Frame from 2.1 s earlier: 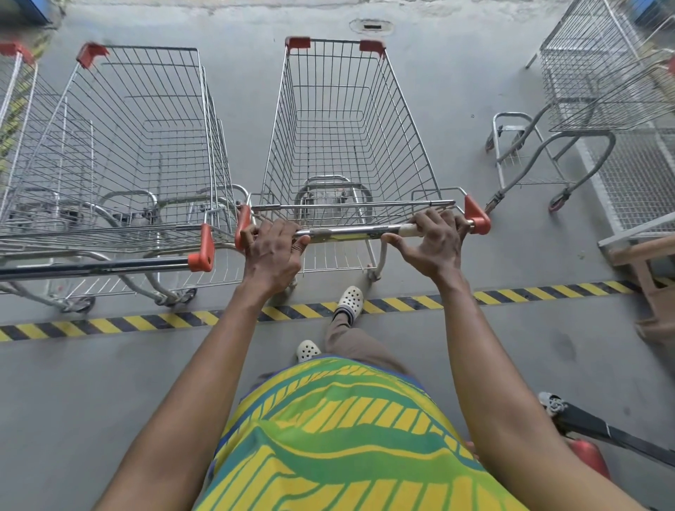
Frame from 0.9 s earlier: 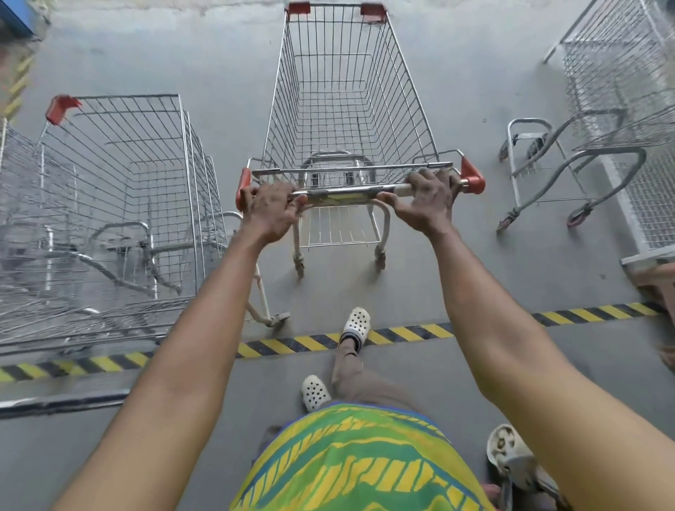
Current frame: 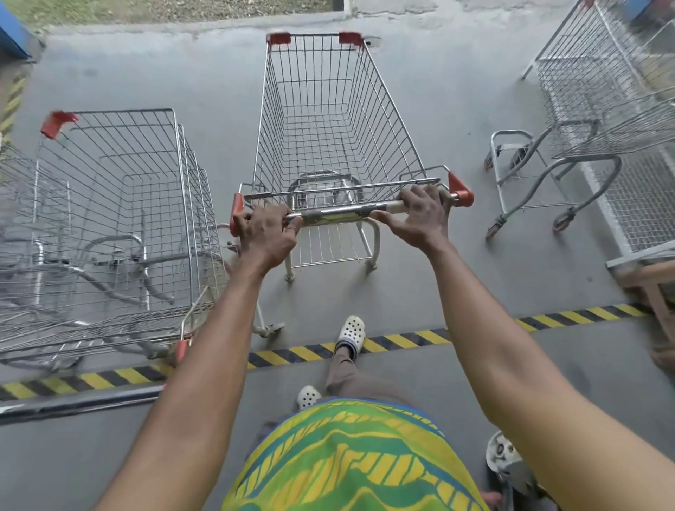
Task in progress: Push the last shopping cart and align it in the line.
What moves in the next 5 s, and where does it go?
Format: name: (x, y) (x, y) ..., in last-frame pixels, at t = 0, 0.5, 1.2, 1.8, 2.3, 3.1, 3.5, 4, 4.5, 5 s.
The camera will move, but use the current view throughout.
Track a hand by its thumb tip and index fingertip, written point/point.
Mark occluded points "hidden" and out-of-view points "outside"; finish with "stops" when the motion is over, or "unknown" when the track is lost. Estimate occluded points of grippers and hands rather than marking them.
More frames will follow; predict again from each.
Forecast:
wire shopping cart with red corners and worn handle: (329, 142) (325, 185) (317, 218) (324, 234) (330, 250) (327, 259) (331, 266) stops
left hand: (298, 216)/(289, 228) (290, 262)/(284, 265) (290, 301)/(282, 306) (294, 321)/(286, 313) (297, 341)/(289, 332) (205, 399)/(224, 384) (179, 386)/(207, 361) (172, 389)/(202, 360) (171, 389)/(199, 343) (174, 387)/(198, 362)
right hand: (375, 210)/(398, 210) (373, 257)/(396, 253) (375, 295)/(400, 285) (382, 315)/(409, 308) (388, 338)/(414, 325) (389, 344)/(417, 335) (390, 352)/(419, 343) (392, 356)/(423, 351) stops

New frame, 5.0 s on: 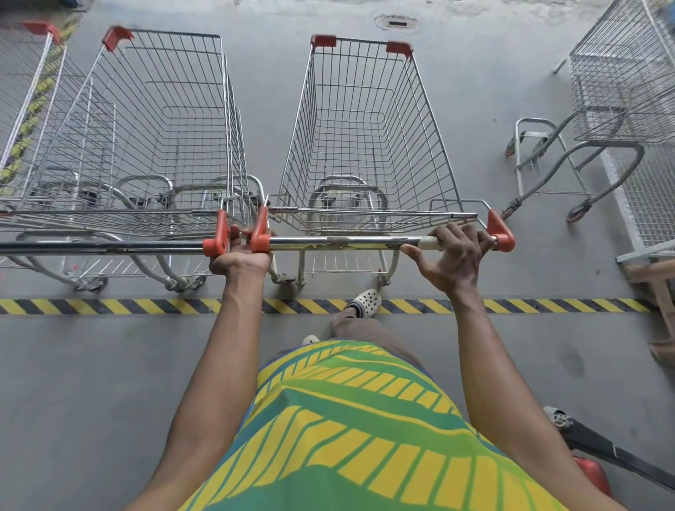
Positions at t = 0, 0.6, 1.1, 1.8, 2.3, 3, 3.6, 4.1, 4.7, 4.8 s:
left hand: (210, 254)/(235, 231) (206, 262)/(239, 235) (204, 254)/(236, 229) (224, 262)/(233, 253) (207, 263)/(231, 236) (364, 247)/(361, 236) (371, 246)/(366, 236) (372, 245)/(366, 236) (377, 248)/(367, 225) (384, 252)/(377, 231)
right hand: (408, 242)/(435, 248) (407, 238)/(419, 241) (410, 234)/(420, 243) (411, 234)/(420, 242) (410, 235)/(420, 242) (410, 236)/(421, 244) (414, 235)/(422, 242) (415, 233)/(424, 242) (418, 236)/(426, 224) (423, 240)/(430, 227)

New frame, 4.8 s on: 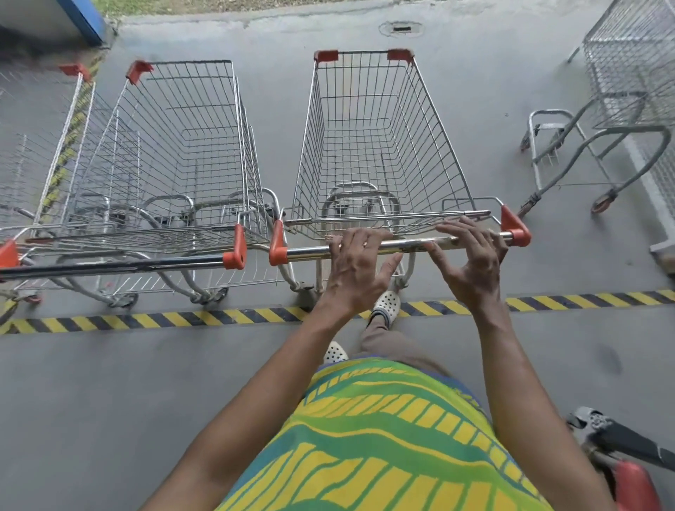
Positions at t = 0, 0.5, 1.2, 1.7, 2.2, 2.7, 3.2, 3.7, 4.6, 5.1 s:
wire shopping cart with red corners and worn handle: (374, 160) (398, 168) (285, 210) stops
wire shopping cart with red corners and chrome handle: (631, 95) (631, 95) (631, 95) (631, 95) (631, 95) outside outside outside (660, 90) (575, 47)
left hand: (395, 255)/(387, 235) (482, 274)/(479, 259) outside outside outside outside outside outside outside (630, 57)/(593, 89)
right hand: (433, 242)/(440, 228) (484, 250)/(487, 241) outside outside outside outside outside outside outside (664, 70)/(667, 81)

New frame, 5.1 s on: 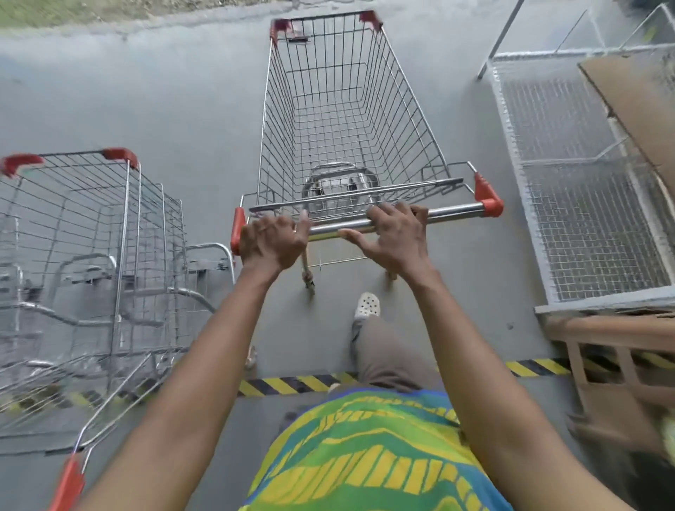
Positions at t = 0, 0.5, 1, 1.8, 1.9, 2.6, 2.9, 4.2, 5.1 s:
wire shopping cart with red corners and chrome handle: (343, 137) (334, 64) (323, 16) (307, 86) (309, 99) (312, 167) (311, 189) (307, 232) (305, 218)
left hand: (305, 210)/(288, 236) (283, 60)/(275, 87) outside/(255, 24) (232, 118)/(229, 144) (229, 142)/(224, 167) (229, 303)/(218, 330) (214, 353)/(201, 383) (181, 468)/(170, 483) (176, 425)/(165, 449)
right hand: (343, 230)/(372, 231) (333, 69)/(362, 79) (311, 0)/(344, 20) (290, 126)/(333, 136) (290, 152)/(335, 161) (296, 326)/(348, 331) (284, 383)/(339, 381) outside/(314, 509) (245, 475)/(307, 457)

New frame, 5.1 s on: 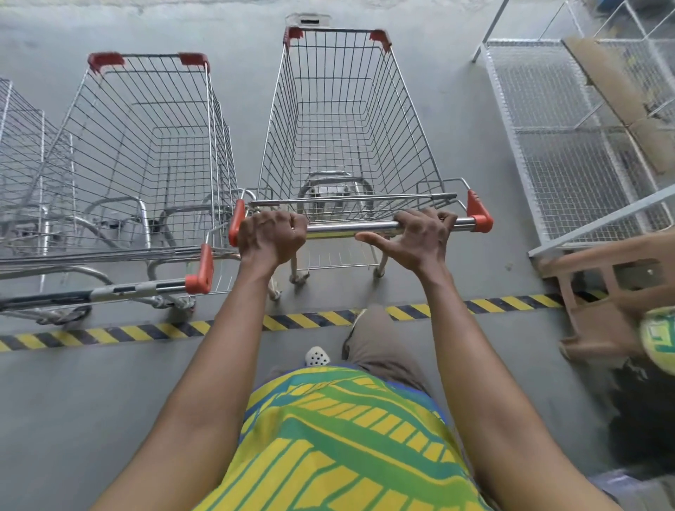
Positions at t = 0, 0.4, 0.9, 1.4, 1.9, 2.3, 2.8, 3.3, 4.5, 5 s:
wire shopping cart with red corners and chrome handle: (343, 142) (343, 82) outside outside (344, 73) (347, 125) (340, 153) (331, 171) stops
left hand: (297, 212)/(285, 239) (297, 146)/(289, 172) (311, 53)/(301, 77) (305, 55)/(292, 84) (300, 145)/(289, 165) (301, 202)/(289, 228) (293, 234)/(280, 261) (287, 247)/(275, 278) (201, 276)/(214, 244) (199, 279)/(213, 246)
right hand: (362, 233)/(400, 238) (357, 163)/(391, 171) (361, 64)/(390, 82) (354, 61)/(384, 77) (359, 150)/(392, 161) (363, 215)/(400, 220) (359, 252)/(398, 255) (356, 267)/(395, 267) (355, 271)/(398, 273) (360, 273)/(400, 274)

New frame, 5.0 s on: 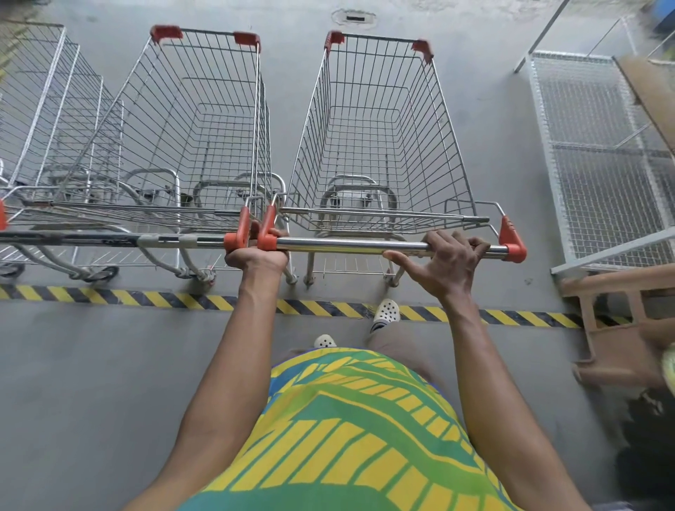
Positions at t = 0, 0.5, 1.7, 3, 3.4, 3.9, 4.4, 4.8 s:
wire shopping cart with red corners and chrome handle: (374, 150) (376, 148) (373, 146) (364, 144) (358, 142) (356, 146) stops
left hand: (235, 241)/(252, 211) (229, 248)/(251, 213) (225, 249)/(249, 213) (219, 254)/(241, 218) (223, 258)/(247, 215) (223, 254)/(244, 215) (230, 263)/(254, 242) (233, 253)/(242, 256)
right hand: (390, 250)/(428, 258) (389, 249)/(426, 255) (383, 248)/(420, 254) (375, 244)/(413, 250) stops

